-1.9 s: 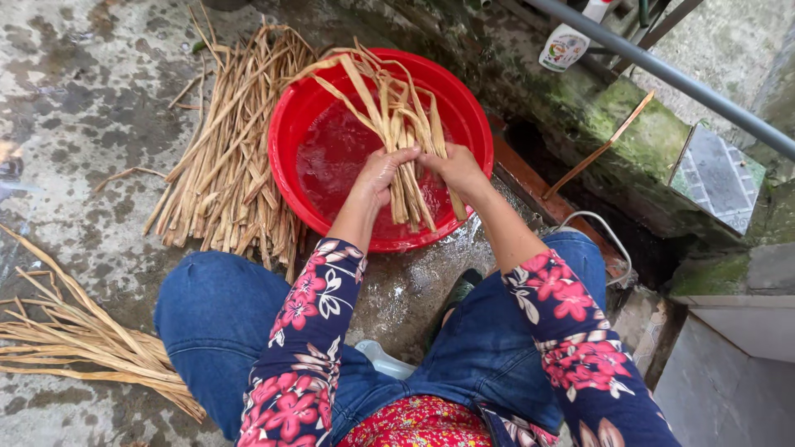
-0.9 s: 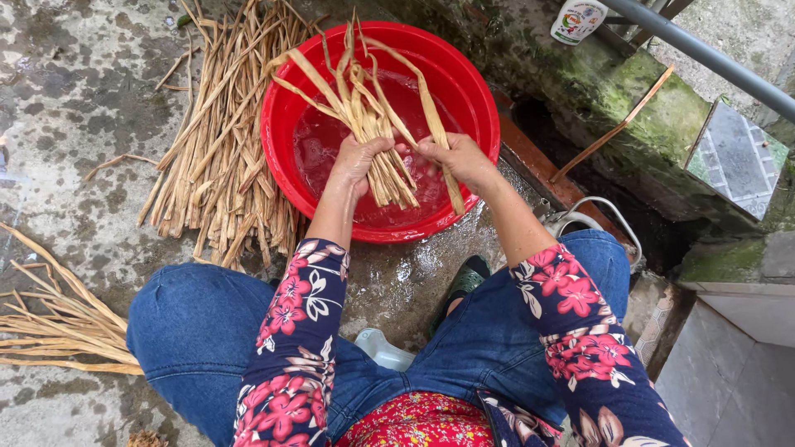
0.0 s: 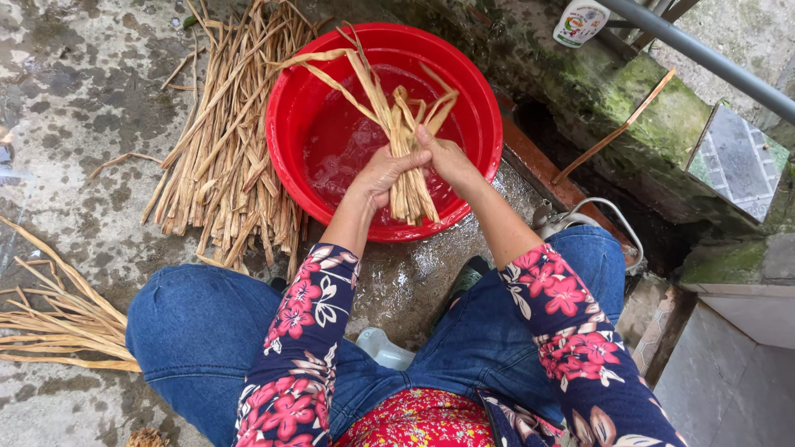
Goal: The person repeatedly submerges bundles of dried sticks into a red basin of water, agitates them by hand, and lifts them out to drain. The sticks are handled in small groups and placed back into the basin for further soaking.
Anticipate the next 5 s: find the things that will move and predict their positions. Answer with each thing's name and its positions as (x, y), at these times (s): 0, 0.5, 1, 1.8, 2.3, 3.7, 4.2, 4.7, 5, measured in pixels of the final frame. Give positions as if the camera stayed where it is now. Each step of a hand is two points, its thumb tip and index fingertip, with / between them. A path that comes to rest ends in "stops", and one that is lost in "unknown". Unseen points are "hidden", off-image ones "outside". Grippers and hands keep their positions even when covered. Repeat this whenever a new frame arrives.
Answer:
bundle of dried tan stalks: (400, 137) (446, 156) (451, 191) (293, 87) (384, 143) (313, 114) (298, 95) (329, 142) (364, 145)
left hand: (427, 154)/(426, 145) (451, 205)/(438, 195) (418, 232)/(405, 216) (334, 117)/(309, 98) (406, 204)/(396, 197) (350, 136)/(344, 128) (323, 173)/(307, 157) (369, 209)/(366, 204) (389, 199)/(386, 198)
right hand: (424, 125)/(418, 148) (433, 141)/(429, 144) (493, 103)/(486, 106) (407, 140)/(376, 147) (379, 176)/(382, 175) (367, 144)/(355, 137) (430, 162)/(439, 172) (336, 187)/(347, 170) (377, 170)/(379, 175)

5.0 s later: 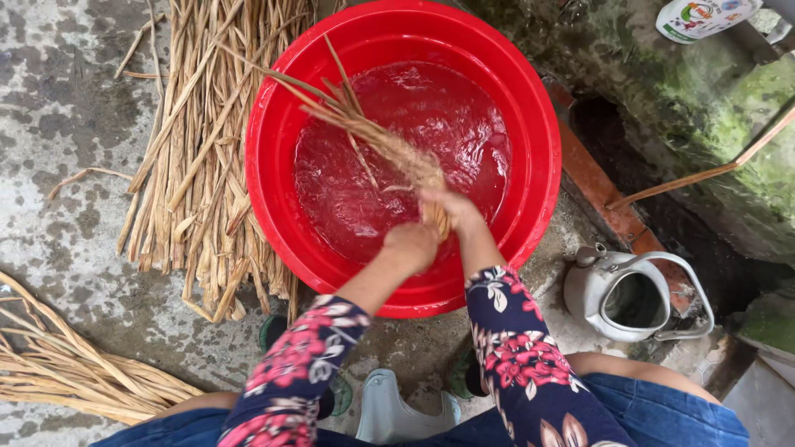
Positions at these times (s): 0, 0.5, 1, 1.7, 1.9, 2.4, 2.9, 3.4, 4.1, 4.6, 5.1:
bundle of dried tan stalks: (400, 155) (389, 125) (360, 125) (467, 171) (416, 131) (359, 107) (370, 102) (433, 156) (369, 101) (367, 99) (403, 158)
left hand: (432, 234)/(427, 228) (330, 182)/(332, 169) (374, 220)/(357, 203) (445, 236)/(440, 222) (353, 184)/(344, 179) (361, 218)/(344, 184) (388, 220)/(379, 208) (441, 237)/(438, 233) (355, 199)/(353, 175) (366, 211)/(347, 196) (431, 240)/(425, 233)
right hand: (416, 186)/(416, 188) (502, 107)/(492, 110) (354, 198)/(359, 188) (470, 139)/(464, 140) (552, 110)/(514, 110) (387, 186)/(387, 189) (451, 169)/(460, 175) (430, 174)/(423, 172) (398, 193)/(411, 181) (459, 182)/(476, 181) (406, 185)/(399, 185)

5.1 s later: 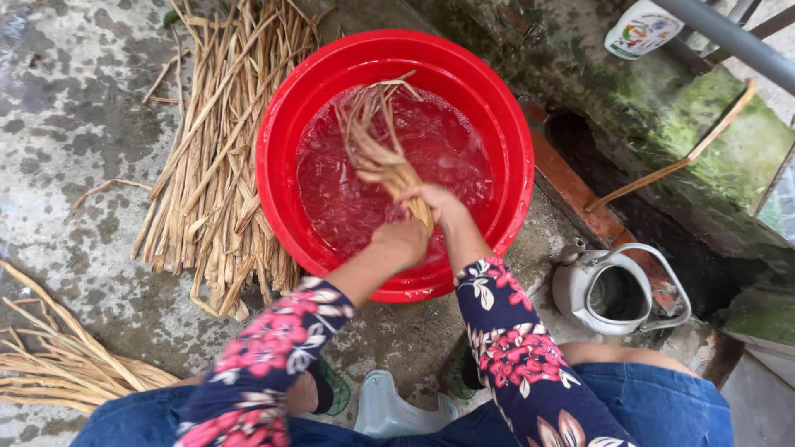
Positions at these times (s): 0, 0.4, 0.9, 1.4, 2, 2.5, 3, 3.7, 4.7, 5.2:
bundle of dried tan stalks: (391, 168) (389, 138) (231, 145) (131, 139) (159, 141) (163, 140) (166, 138) (171, 136) outside outside
left hand: (417, 238)/(412, 235) (313, 186)/(307, 175) (239, 110)/(241, 102) (124, 29)/(135, 45) (141, 38)/(147, 56) unknown
right hand: (395, 192)/(389, 193) (489, 85)/(480, 91) (533, 90)/(531, 89) (551, 87)/(546, 74) (543, 91)/(538, 76) (541, 95)/(536, 79) (542, 93)/(537, 78) (542, 96)/(538, 79) (561, 89)/(554, 72) unknown

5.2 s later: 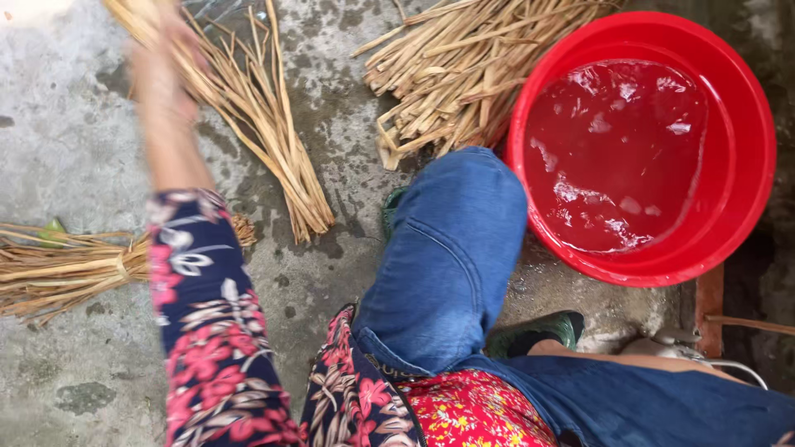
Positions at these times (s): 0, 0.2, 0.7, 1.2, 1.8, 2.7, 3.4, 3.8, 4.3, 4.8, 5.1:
bundle of dried tan stalks: (168, 43) (244, 117) (243, 130) (277, 122) stops
bundle of dried tan stalks: hidden hidden hidden hidden (448, 33) outside (484, 19) (467, 2) outside (646, 144) (633, 160)
left hand: (170, 18)/(186, 29) (292, 169)/(288, 173) (299, 191)/(258, 200) (362, 68)/(333, 38) (454, 40)/(434, 0) outside (476, 61)/(460, 44) (457, 36)/(448, 18) outside (614, 202)/(599, 157) (615, 173)/(572, 131)

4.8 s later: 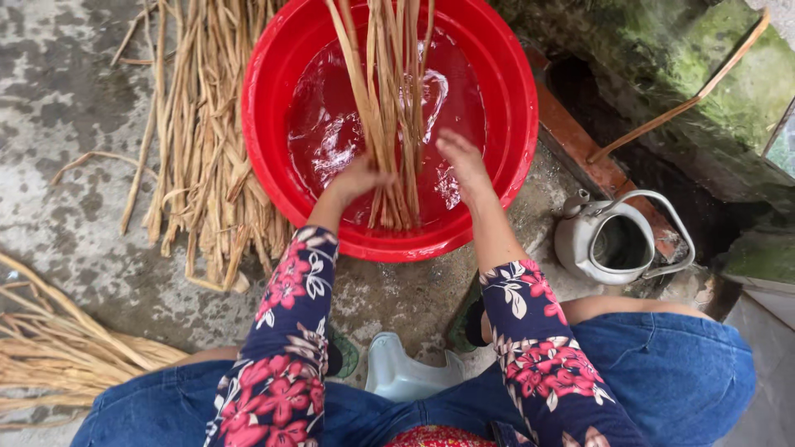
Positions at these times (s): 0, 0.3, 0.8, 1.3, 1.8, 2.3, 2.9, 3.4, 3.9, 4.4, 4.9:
bundle of dried tan stalks: (391, 106) (398, 122) (373, 124) (397, 117) (396, 125) (358, 110) (382, 109) (429, 131) (401, 124) (401, 135) (428, 186)
left hand: (409, 174)/(376, 138) (388, 152)/(340, 135) (389, 159)/(357, 163) (392, 137)/(413, 148) (397, 137)/(401, 153) (360, 126)/(379, 131) (385, 173)/(370, 170) (407, 139)/(418, 155) (383, 116)/(408, 135) (429, 138)/(414, 144) (448, 216)/(443, 206)
right hand: (433, 136)/(435, 122) (448, 128)/(452, 131) (435, 144)/(431, 149) (410, 140)/(403, 156) (420, 146)/(405, 162) (362, 136)/(376, 127) (432, 118)/(445, 139) (409, 142)/(408, 144) (396, 130)/(403, 132) (412, 122)/(418, 126) (405, 153)/(411, 150)

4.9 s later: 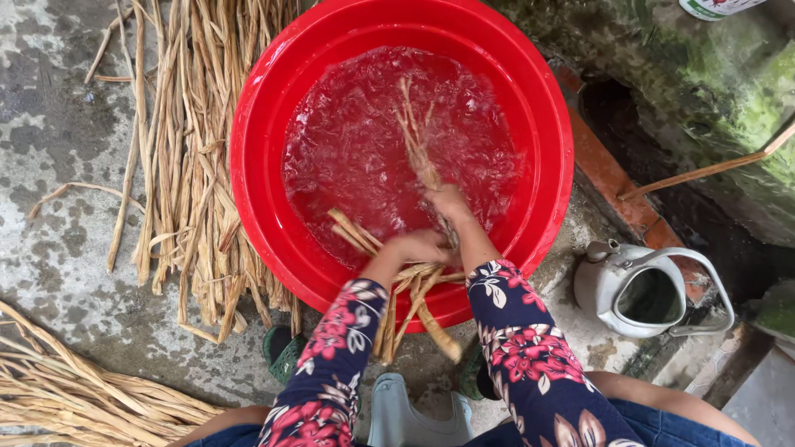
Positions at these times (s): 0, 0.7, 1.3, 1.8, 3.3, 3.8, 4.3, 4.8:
bundle of dried tan stalks: (437, 223) (397, 213) (416, 214) (417, 225) (367, 121) (406, 152) (400, 152) (378, 142)
left hand: (459, 265)/(453, 246) (375, 155)/(402, 161) (408, 161)/(394, 175) (432, 172)/(421, 166) (394, 161)/(407, 164) (424, 217)/(387, 195) (415, 201)/(404, 212) (409, 181)/(424, 184)
right hand: (413, 184)/(419, 176) (384, 172)/(381, 150) (438, 150)/(424, 169) (412, 161)/(411, 161) (371, 170)/(365, 171) (411, 191)/(410, 189) (428, 193)/(425, 196) (401, 168)/(406, 173)

